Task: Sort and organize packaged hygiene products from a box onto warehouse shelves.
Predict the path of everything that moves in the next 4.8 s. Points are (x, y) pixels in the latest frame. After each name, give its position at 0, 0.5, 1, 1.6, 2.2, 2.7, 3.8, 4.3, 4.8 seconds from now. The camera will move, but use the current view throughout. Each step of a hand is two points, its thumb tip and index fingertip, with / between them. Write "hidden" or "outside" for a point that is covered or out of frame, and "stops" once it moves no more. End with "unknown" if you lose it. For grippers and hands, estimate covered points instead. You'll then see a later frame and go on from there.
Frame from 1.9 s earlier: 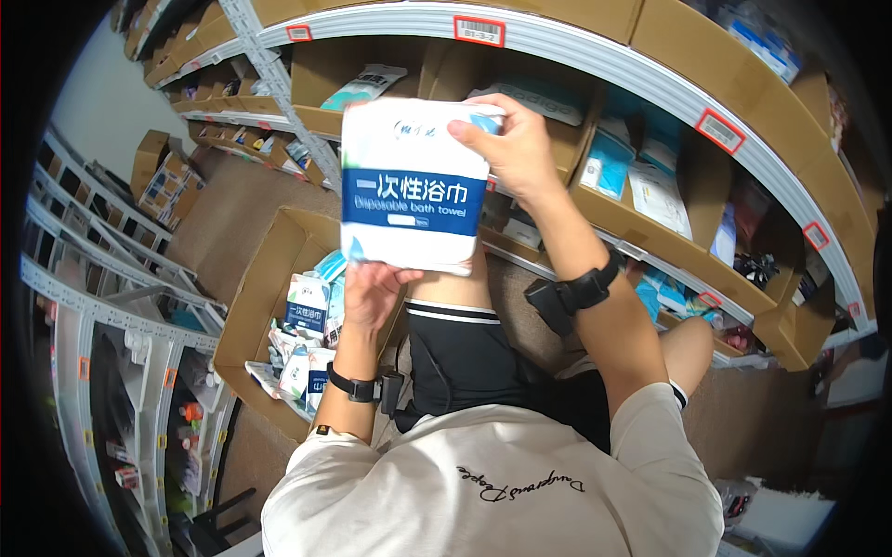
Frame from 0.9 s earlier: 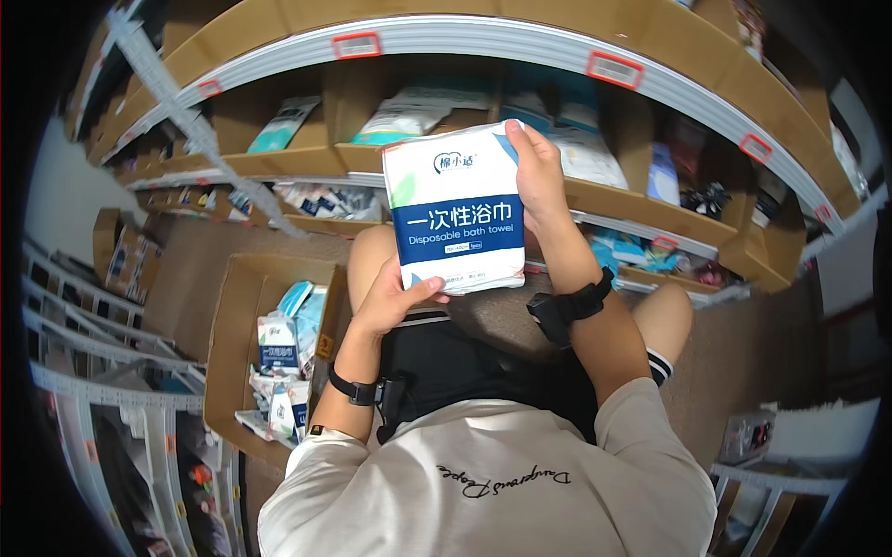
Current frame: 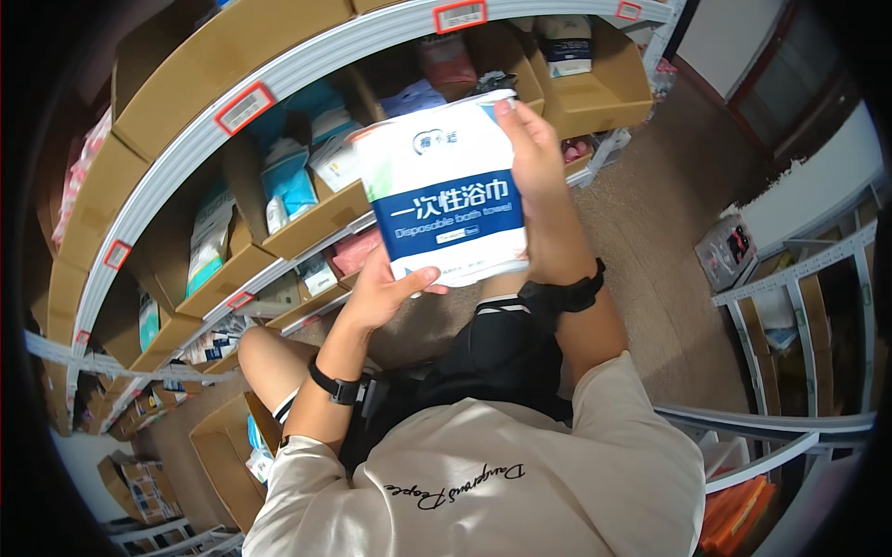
white and navy disposable bath towel pack: (446, 192) (603, 130) (637, 56) (580, 47) (567, 46) stops
blue disposable underwear pack: hidden hidden hidden hidden hidden hidden (295, 420) (257, 428) (197, 429)
left hand: (437, 269)/(439, 237) (554, 207)/(552, 181) (600, 139)/(588, 98) (551, 130)/(548, 108) (552, 122)/(556, 101) (199, 276)/(203, 265) (311, 431)/(296, 404) (247, 439)/(247, 437) (193, 449)/(190, 426)
right hand: (502, 104)/(480, 114) (626, 150)/(636, 138) (597, 88)/(610, 99) (547, 70)/(555, 66) (565, 78)/(573, 73) (427, 112)/(417, 118) (256, 375)/(256, 377) (264, 355)/(267, 357) (217, 385)/(214, 371)

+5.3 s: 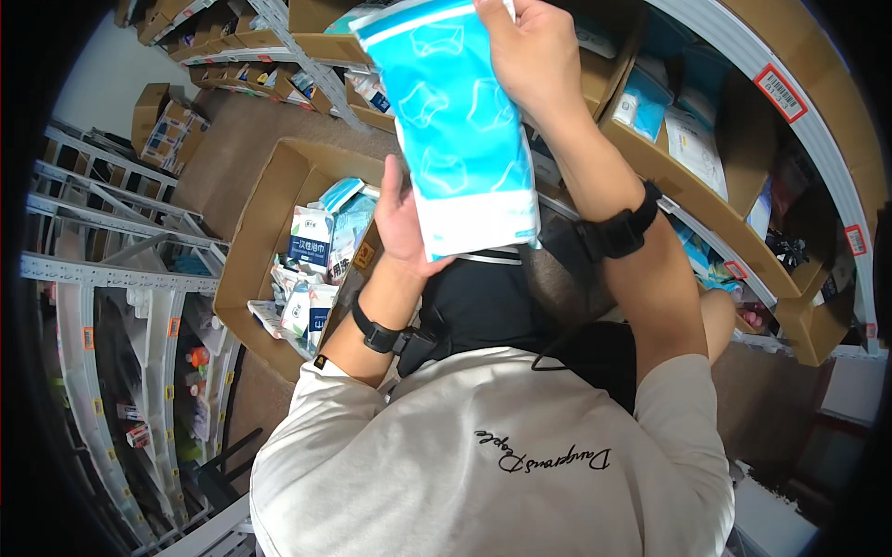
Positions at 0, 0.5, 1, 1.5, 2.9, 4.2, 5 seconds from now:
blue disposable underwear pack: (457, 128) (473, 142) (464, 150) (528, 145) (641, 174) (775, 261) (772, 273)
blue disposable underwear pack: (700, 95) (700, 95) (700, 95) (700, 95) (700, 95) (687, 126) (707, 173)
open cardboard storage bin: (676, 143) (676, 143) (676, 143) (676, 143) (701, 152) (670, 182) (670, 182)
left hand: (390, 157)/(468, 138) (425, 245)/(472, 158) (397, 197)/(451, 149) (459, 178)/(501, 142) (563, 174)/(613, 157) (697, 135)/(675, 129) (713, 163)/(711, 152)
right hand: outside/(486, 28) (503, 36)/(500, 44) (507, 87)/(511, 63) (645, 166)/(668, 111) (670, 190)/(677, 185) (758, 300)/(778, 275) (739, 318)/(782, 279)

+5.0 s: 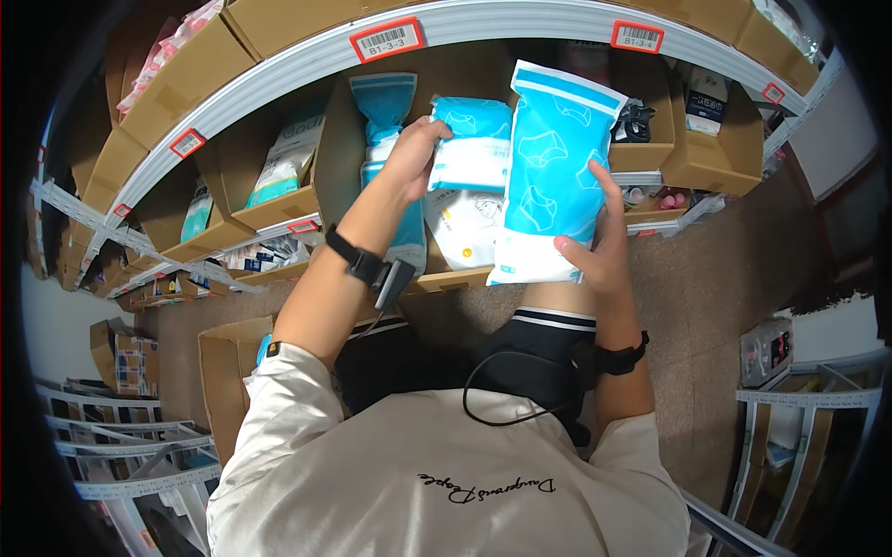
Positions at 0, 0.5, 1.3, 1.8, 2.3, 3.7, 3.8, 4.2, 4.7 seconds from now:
blue disposable underwear pack: (555, 174) (503, 162) (464, 110) (473, 112) (447, 76) stops
blue disposable underwear pack: (470, 142) (445, 167) hidden hidden hidden hidden hidden hidden hidden
open cardboard storage bin: (432, 188) (432, 188) (432, 188) (432, 188) (432, 188) (432, 168) (433, 168) (425, 161) (424, 130)
flat white pack with yellow print: (464, 227) (464, 227) (464, 227) (464, 227) (481, 213) (483, 211) (485, 211) (453, 133) (453, 133)
left hand: (455, 134)/(450, 126) (440, 170)/(454, 134) (464, 108)/(459, 110) (472, 111)/(441, 120) (464, 190)/(436, 165) (468, 218)/(496, 193) (466, 219)/(491, 193) (421, 204)/(442, 165) (208, 351)/(213, 342)
right hand: (561, 243)/(588, 163) (520, 193)/(543, 125) (503, 206)/(501, 174) (500, 215)/(499, 195) (476, 289)/(470, 259) (483, 275)/(468, 258) (484, 275)/(470, 261) (477, 241)/(467, 229) (469, 172)/(455, 155)

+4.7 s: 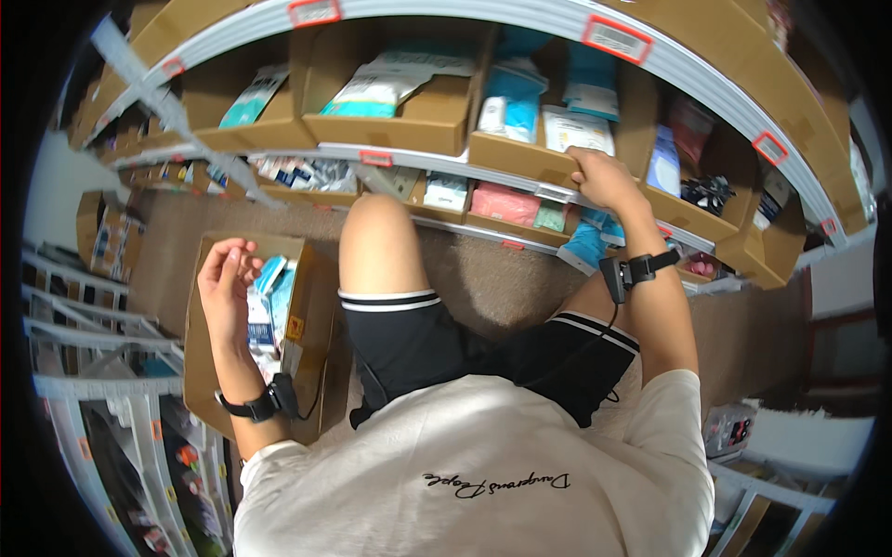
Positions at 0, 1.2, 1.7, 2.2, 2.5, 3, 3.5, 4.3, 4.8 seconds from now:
blue disposable underwear pack: (270, 274) (272, 270) (212, 261) (265, 187) (275, 189) (273, 194) (277, 213) (441, 159) (524, 183)
left hand: (233, 251)/(243, 243) (265, 278)/(268, 277) (176, 242)/(181, 235) (234, 265)/(240, 230) (294, 279)/(285, 258) (258, 298)/(275, 270) (292, 290)/(283, 266) (390, 264)/(419, 222) (505, 284)/(499, 233)
right hand: (579, 177)/(572, 156) (388, 229)/(379, 218) (321, 250)/(315, 219) (276, 225)/(283, 181) (279, 195)/(280, 161) (273, 175)/(277, 153) (275, 177)/(273, 163) (473, 117)/(459, 110) (564, 152)/(549, 137)

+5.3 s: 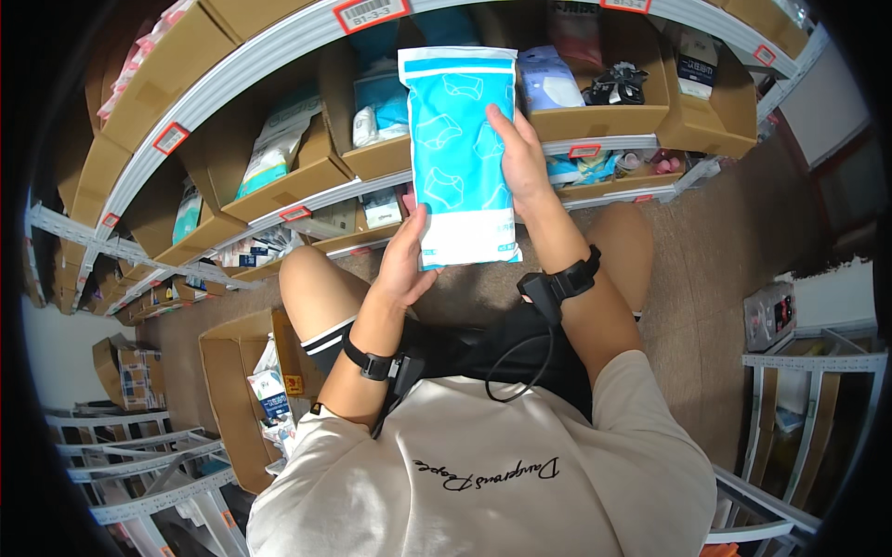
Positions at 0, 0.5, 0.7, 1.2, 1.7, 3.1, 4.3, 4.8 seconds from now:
blue disposable underwear pack: (463, 156) (480, 159) (432, 175) (378, 182) (377, 183) (439, 75) (455, 69) (455, 69)
open cardboard storage bin: (401, 104) (401, 104) (401, 104) (426, 116) (418, 126) (426, 131) (430, 123) (418, 107)
left hand: (419, 211)/(451, 203) (423, 193)/(462, 184) (425, 213)/(428, 185) (361, 219)/(373, 191) (338, 210)/(371, 186) (420, 71)/(419, 69) (491, 106)/(466, 92) (307, 197)/(319, 184)
right hand: (492, 108)/(472, 102) (512, 110)/(488, 107) (459, 123)/(448, 121) (464, 171)/(457, 164) (469, 191)/(464, 177) (471, 171)/(465, 161) (464, 195)/(462, 185) (448, 144)/(453, 129)

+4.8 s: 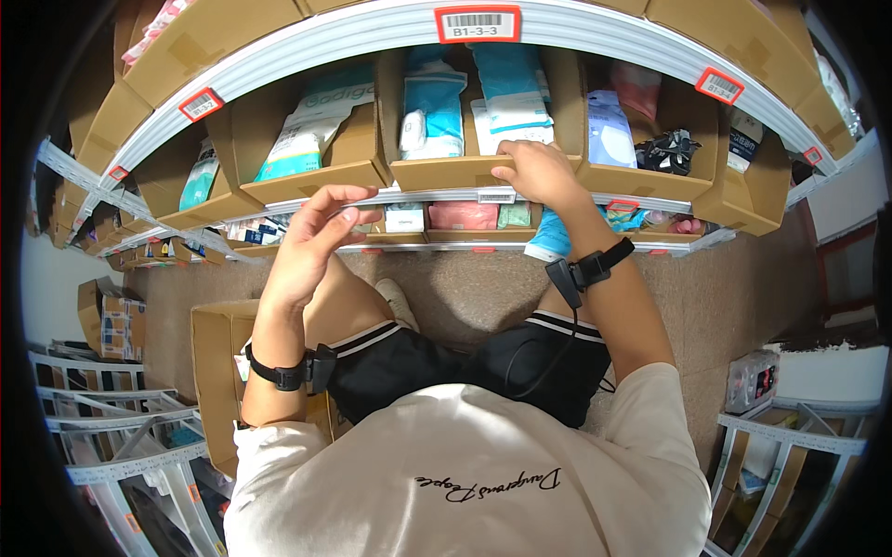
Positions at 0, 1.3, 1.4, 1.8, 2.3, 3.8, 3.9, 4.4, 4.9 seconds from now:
blue disposable underwear pack: (511, 89) (517, 79) (525, 81) (514, 66) stops
flat white pack with yellow print: (510, 136) (510, 136) (510, 136) (510, 136) (510, 136) (547, 114) (539, 125) (533, 105) (522, 117)
left hand: (352, 209)/(365, 194) (500, 46)/(482, 38) (506, 49)/(489, 40) (494, 44)/(478, 37) (516, 50)/(502, 30) (299, 366)/(295, 354) (297, 375)/(291, 362) (287, 370)/(286, 369) (283, 373)/(284, 371)
right hand: (497, 172)/(503, 157) (603, 284)/(587, 291) (597, 288)/(584, 295) (605, 273)/(595, 275) (617, 217)/(611, 209) (542, 136)/(573, 153) (546, 143)/(576, 150) (546, 93)/(561, 107) (557, 124)/(566, 115)

